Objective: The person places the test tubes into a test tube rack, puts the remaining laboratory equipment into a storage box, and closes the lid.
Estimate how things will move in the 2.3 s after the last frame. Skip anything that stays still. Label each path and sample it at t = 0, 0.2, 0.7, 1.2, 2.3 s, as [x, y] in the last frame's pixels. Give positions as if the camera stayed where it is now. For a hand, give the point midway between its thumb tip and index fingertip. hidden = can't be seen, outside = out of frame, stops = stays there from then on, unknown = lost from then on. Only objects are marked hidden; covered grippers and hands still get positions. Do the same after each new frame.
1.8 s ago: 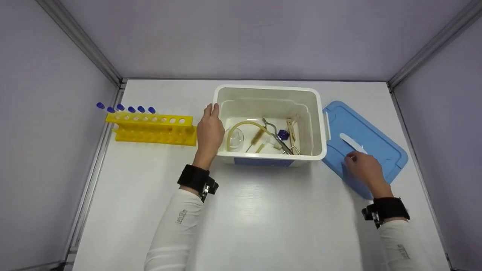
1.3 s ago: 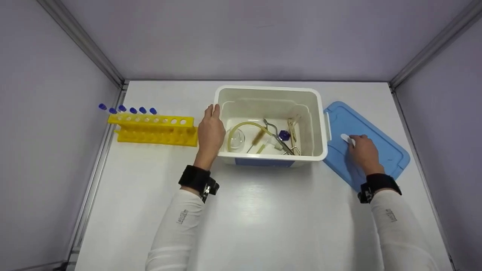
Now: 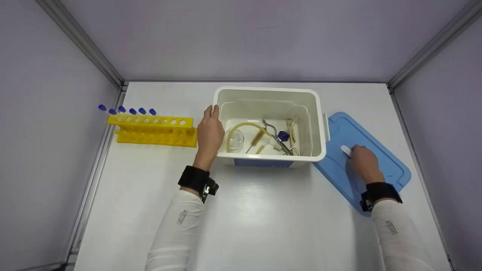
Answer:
blue storage box lid with white handle: [359, 160] [361, 163] [370, 166] [386, 154] hidden
right hand: [351, 155] [353, 158] [365, 160] [383, 150] unknown

